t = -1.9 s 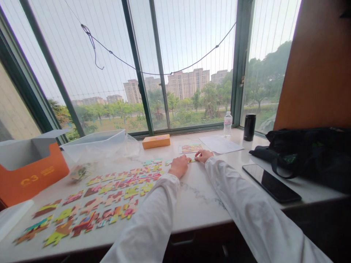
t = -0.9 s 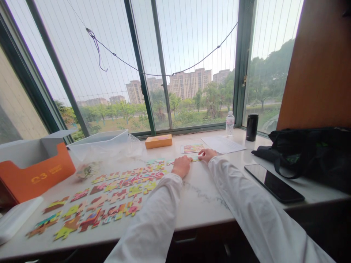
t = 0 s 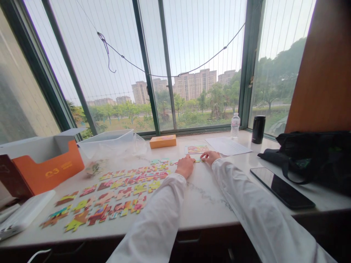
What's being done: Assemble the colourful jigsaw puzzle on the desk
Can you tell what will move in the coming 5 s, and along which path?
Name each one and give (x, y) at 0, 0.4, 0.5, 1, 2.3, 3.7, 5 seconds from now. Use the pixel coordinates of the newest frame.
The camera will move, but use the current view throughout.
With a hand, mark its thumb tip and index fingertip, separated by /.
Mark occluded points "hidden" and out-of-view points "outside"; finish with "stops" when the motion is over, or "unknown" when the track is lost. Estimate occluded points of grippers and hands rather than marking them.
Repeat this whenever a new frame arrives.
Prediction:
mint green puzzle piece: (164, 161) (164, 161) (164, 161) (164, 161) hidden hidden (210, 155)
left hand: (190, 163)/(196, 162) (190, 163)/(195, 162) (190, 163)/(196, 162) (191, 164)/(196, 162) (182, 153)/(186, 151) (151, 162)/(155, 152) (159, 158)/(167, 156)
right hand: (202, 158)/(201, 157) (202, 158)/(201, 158) (202, 158)/(201, 158) (202, 158)/(202, 158) (203, 155)/(203, 156) (168, 161)/(169, 158) (213, 158)/(213, 155)

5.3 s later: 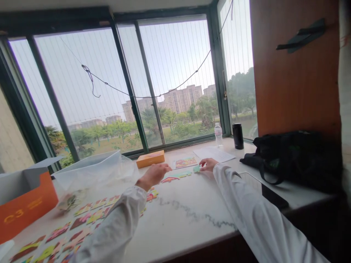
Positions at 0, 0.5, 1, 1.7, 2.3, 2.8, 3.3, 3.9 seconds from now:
left hand: (164, 173)/(172, 173) (187, 176)/(192, 175) (188, 177)/(192, 177) (188, 177)/(193, 175) (187, 176)/(193, 173) (187, 176)/(192, 172) (185, 176)/(191, 172) (164, 173)/(168, 169)

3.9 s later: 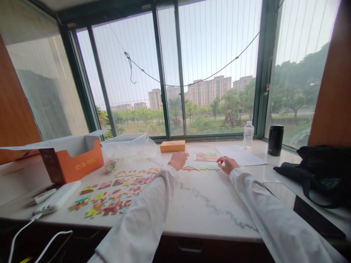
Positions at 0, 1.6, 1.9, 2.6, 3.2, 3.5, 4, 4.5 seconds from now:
mint green corner puzzle piece: hidden (215, 159) (219, 163) (221, 165) stops
left hand: (185, 159)/(189, 157) (215, 166)/(212, 157) (216, 163)/(215, 161) (213, 167)/(219, 166) (212, 168)/(218, 167) (210, 163)/(218, 158) (174, 165)/(175, 161) (168, 174)/(172, 166)
right hand: (219, 164)/(217, 163) (215, 156)/(216, 159) (219, 163)/(221, 161) (223, 164)/(224, 163) (225, 156)/(225, 156) (225, 159)/(226, 159) (219, 162)/(219, 163) (201, 167)/(201, 169)

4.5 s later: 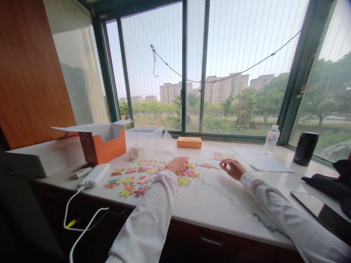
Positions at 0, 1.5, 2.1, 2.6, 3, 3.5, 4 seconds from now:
yellow-green puzzle piece: hidden (197, 159) (236, 164) (249, 171) stops
left hand: (187, 167)/(190, 161) (198, 164)/(198, 152) (240, 170)/(236, 160) (247, 176)/(247, 172) (245, 174)/(245, 175) (245, 173)/(245, 176) (241, 174)/(245, 175)
right hand: (221, 166)/(221, 167) (200, 164)/(202, 158) (238, 164)/(239, 164) (248, 171)/(248, 170) (249, 170)/(249, 170) (249, 171)/(250, 171) (252, 171)/(250, 170)

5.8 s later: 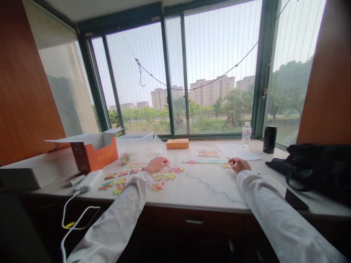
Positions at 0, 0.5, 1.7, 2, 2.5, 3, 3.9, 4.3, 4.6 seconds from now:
pink and yellow puzzle piece: hidden hidden (171, 164) (171, 161) (173, 155) (210, 154) (225, 163) (229, 168) (230, 170)
left hand: (167, 165)/(168, 164) (162, 166)/(166, 162) (163, 165)/(169, 157) (166, 163)/(169, 156) (169, 159)/(172, 153) (206, 160)/(209, 155) (221, 167)/(222, 160) (230, 171)/(229, 168) (228, 170)/(226, 167)
right hand: (230, 163)/(229, 163) (193, 164)/(193, 165) (170, 166)/(173, 161) (170, 165)/(173, 160) (170, 160)/(175, 154) (209, 154)/(210, 154) (225, 157)/(225, 159) (227, 167)/(230, 166) (228, 167)/(230, 166)

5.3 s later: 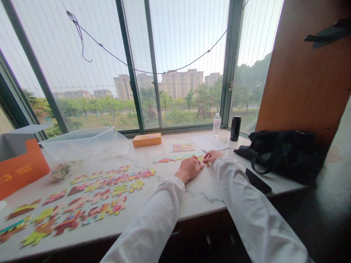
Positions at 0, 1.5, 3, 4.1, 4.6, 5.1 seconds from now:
pink patterned puzzle piece: (124, 169) (124, 169) (126, 172) (125, 165) (181, 157) (208, 161)
left hand: (204, 167)/(202, 166) (193, 164)/(201, 159) (119, 174)/(124, 165) (117, 173)/(122, 158) (114, 164)/(121, 159) (191, 162)/(192, 160)
right hand: (204, 162)/(204, 160) (208, 155)/(204, 152) (131, 174)/(132, 167) (127, 173)/(129, 164) (178, 161)/(181, 157) (207, 164)/(209, 158)

